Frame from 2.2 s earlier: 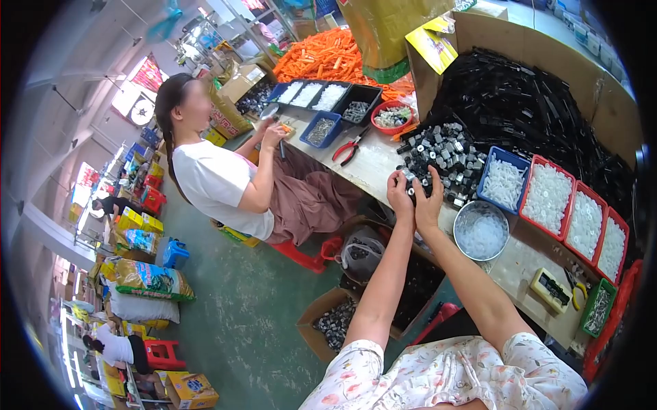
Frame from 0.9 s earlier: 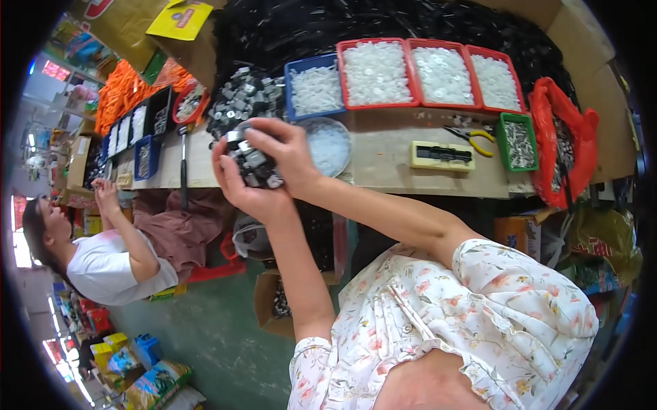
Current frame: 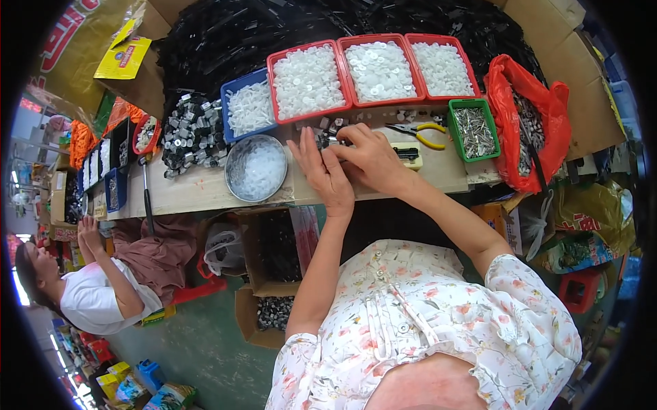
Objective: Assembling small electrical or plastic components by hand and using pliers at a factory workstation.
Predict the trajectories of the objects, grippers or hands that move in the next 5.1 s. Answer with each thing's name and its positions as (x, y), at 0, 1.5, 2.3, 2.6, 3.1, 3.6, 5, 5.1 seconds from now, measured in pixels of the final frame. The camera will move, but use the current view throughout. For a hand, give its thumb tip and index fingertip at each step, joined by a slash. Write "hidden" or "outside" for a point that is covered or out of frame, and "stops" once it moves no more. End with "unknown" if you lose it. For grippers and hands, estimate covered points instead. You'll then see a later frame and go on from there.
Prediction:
handful of small silver and black motors: hidden (187, 158) (185, 173) (186, 171) (184, 186) (190, 173) (319, 143) (319, 137)
left hand: (327, 149)/(309, 130) (174, 146)/(177, 146) (174, 168)/(179, 164) (172, 167)/(179, 159) (168, 183)/(176, 170) (177, 177)/(184, 167) (297, 139)/(303, 125) (306, 137)/(307, 123)
right hand: (346, 164)/(332, 147) (184, 178)/(197, 145) (181, 170)/(185, 153) (183, 167)/(185, 153) (177, 170)/(177, 159) (178, 175)/(182, 164) (318, 125)/(313, 115) (323, 126)/(316, 116)

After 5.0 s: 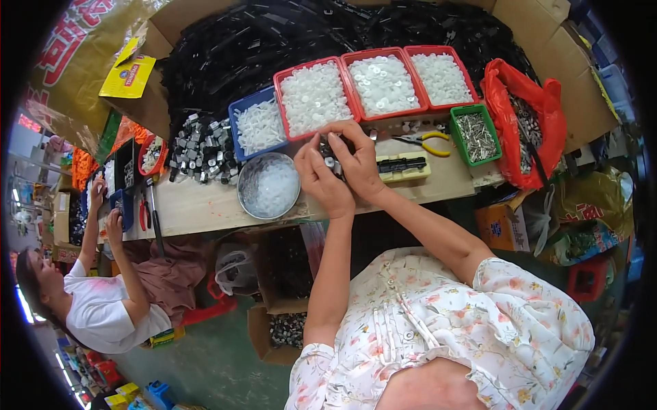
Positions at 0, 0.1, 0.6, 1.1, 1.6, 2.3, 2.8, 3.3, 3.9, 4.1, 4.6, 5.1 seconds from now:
small silver motor: hidden hidden hidden hidden hidden hidden hidden hidden hidden hidden (368, 154) (374, 167)
left hand: (309, 152)/(314, 138) (318, 150)/(318, 136) (331, 159)/(320, 140) (332, 160)/(319, 141) (353, 173)/(332, 149) (346, 190)/(331, 169) (349, 194)/(327, 174) (336, 188)/(329, 164) (356, 181)/(329, 155) (354, 182)/(341, 155) (361, 180)/(347, 156) (367, 175)/(366, 162)
right hand: (330, 137)/(324, 128) (334, 138)/(327, 128) (337, 157)/(328, 125) (348, 172)/(334, 127) (358, 154)/(347, 131) (346, 146)/(340, 134) (351, 172)/(344, 157) (356, 165)/(348, 149) (367, 165)/(359, 151) (356, 166)/(353, 154) (375, 163)/(369, 150) (382, 176)/(379, 158)

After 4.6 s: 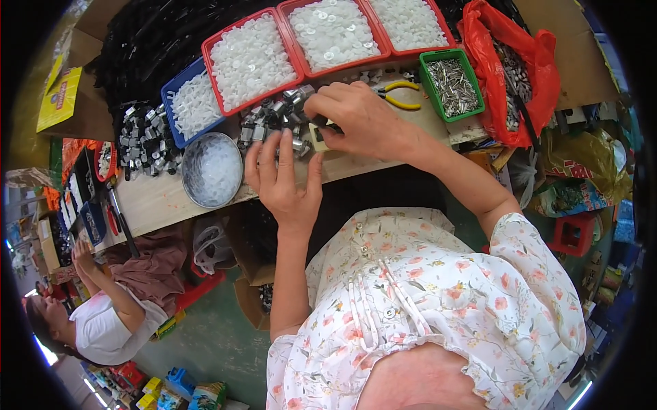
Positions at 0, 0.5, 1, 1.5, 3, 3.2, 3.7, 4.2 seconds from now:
small silver motor: (318, 120) (327, 136) (326, 132) (331, 129) hidden hidden hidden hidden
white plastic gear: hidden hidden hidden hidden (347, 111) (358, 118) (352, 121) (347, 141)
thin metal pin: hidden hidden hidden hidden (364, 96) (363, 113) (360, 127) (350, 141)
left hand: (313, 152)/(291, 128) (318, 147)/(317, 129) (303, 155)/(302, 140) (321, 152)/(322, 134) (340, 112)/(340, 108) (351, 121)/(352, 117) (345, 126)/(348, 123) (355, 149)/(343, 132)
right hand: (328, 129)/(318, 116) (337, 146)/(330, 126) (335, 140)/(332, 126) (335, 138)/(330, 122) (379, 97)/(371, 93) (372, 111)/(366, 109) (368, 126)/(366, 114) (359, 143)/(358, 136)

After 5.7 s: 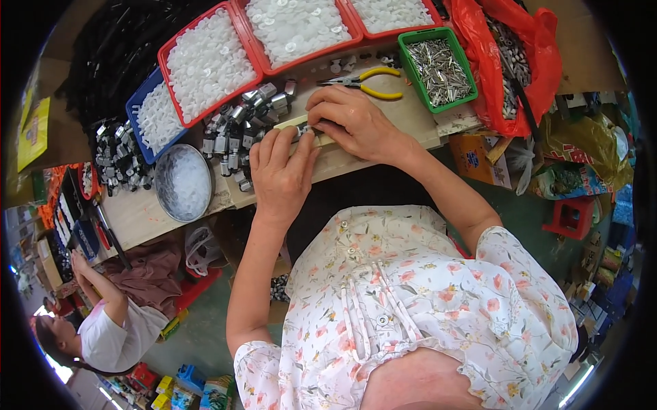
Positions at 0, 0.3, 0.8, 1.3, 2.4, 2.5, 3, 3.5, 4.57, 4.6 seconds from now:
white plastic gear: hidden hidden hidden (266, 48) (298, 103) (303, 101) (307, 98) (299, 102) (309, 119) (309, 119)
thin metal pin: hidden hidden hidden (424, 56) (301, 107) (304, 106) (307, 105) (299, 109) (311, 123) (311, 123)
left hand: (311, 152)/(308, 134) (308, 143)/(302, 126) (287, 50)/(285, 44) (286, 43)/(282, 41) (292, 106)/(291, 98) (296, 105)/(294, 97) (298, 109)/(295, 98) (292, 114)/(289, 104) (313, 133)/(298, 110) (314, 134)/(299, 111)
right hand: (323, 126)/(320, 118) (434, 70)/(436, 54) (449, 64)/(451, 59) (425, 58)/(430, 56) (307, 104)/(311, 95) (310, 105)/(315, 95) (314, 106)/(318, 97) (307, 111)/(311, 101) (324, 129)/(318, 120) (324, 130)/(317, 120)

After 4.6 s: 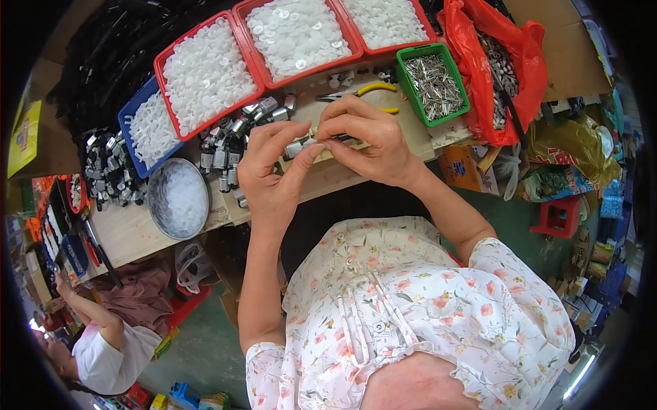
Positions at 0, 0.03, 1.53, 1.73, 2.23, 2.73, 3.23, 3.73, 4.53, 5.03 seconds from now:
white plastic gear: (313, 134) (312, 135) (312, 144) (312, 145) (316, 143) (318, 147) hidden hidden hidden hidden
left hand: (317, 148)/(302, 125) (318, 149)/(302, 126) (318, 172)/(314, 159) (319, 170)/(318, 155) (320, 167)/(317, 151) (321, 165)/(316, 152) (312, 172)/(312, 153) (339, 168)/(335, 154) (340, 39)/(341, 31) (362, 25)/(359, 22)
right hand: (328, 144)/(322, 135) (327, 145)/(322, 135) (328, 146)/(327, 138) (326, 146)/(326, 140) (328, 147)/(326, 139) (332, 149)/(328, 142) (337, 154)/(320, 143) (438, 78)/(427, 65) (439, 81)/(441, 75) (441, 84)/(443, 77)

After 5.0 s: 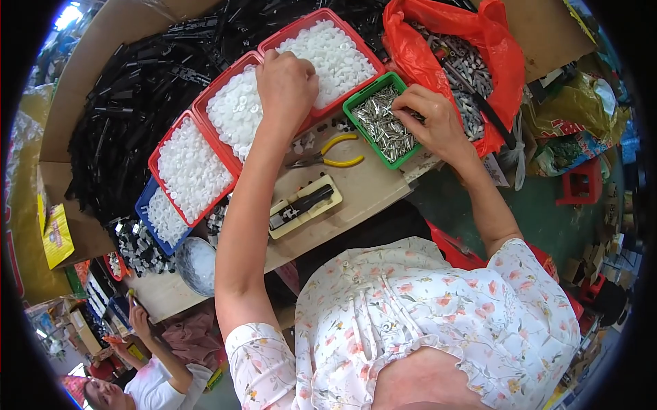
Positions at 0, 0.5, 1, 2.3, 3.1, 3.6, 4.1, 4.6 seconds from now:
small white plastic gear: hidden (280, 157) (277, 212) (286, 219) (296, 210) (301, 201) (298, 199) hidden
thin metal pin: (393, 111) (312, 164) (279, 222) (287, 217) (298, 212) (303, 199) hidden hidden
left hand: (309, 75)/(307, 73) (270, 158)/(275, 149) (267, 217)/(267, 206) (284, 224)/(276, 211) (303, 219)/(287, 202) (307, 223)/(302, 213) (307, 220)/(300, 207) (310, 224)/(306, 203)
right hand: (400, 113)/(399, 106) (327, 161)/(325, 154) (290, 218)/(283, 212) (293, 224)/(287, 213) (306, 211)/(303, 204) (311, 199)/(306, 191) (308, 198)/(300, 190) (331, 195)/(308, 190)

